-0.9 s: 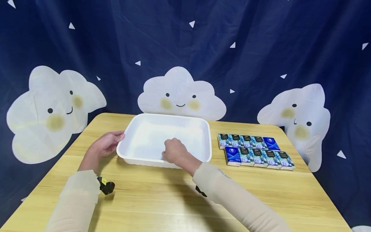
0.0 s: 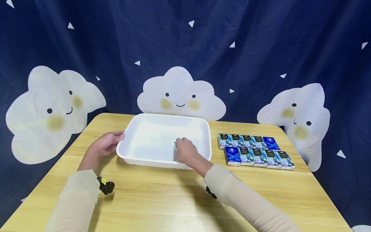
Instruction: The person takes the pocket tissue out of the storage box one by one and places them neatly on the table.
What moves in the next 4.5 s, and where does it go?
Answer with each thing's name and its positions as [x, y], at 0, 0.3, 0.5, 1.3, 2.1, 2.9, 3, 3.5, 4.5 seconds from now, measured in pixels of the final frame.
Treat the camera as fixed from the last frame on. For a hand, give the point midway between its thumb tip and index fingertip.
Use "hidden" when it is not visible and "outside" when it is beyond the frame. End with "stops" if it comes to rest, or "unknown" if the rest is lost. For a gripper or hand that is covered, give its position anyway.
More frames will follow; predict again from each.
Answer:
blue and black floral pocket tissue pack: [176, 146] [177, 147] [177, 147] [188, 138] [219, 138] [215, 155] [215, 155] [217, 156] [219, 154]
right hand: [177, 150] [177, 151] [178, 151] [187, 140] [218, 140] [213, 162] [212, 162] [213, 161] [219, 157]

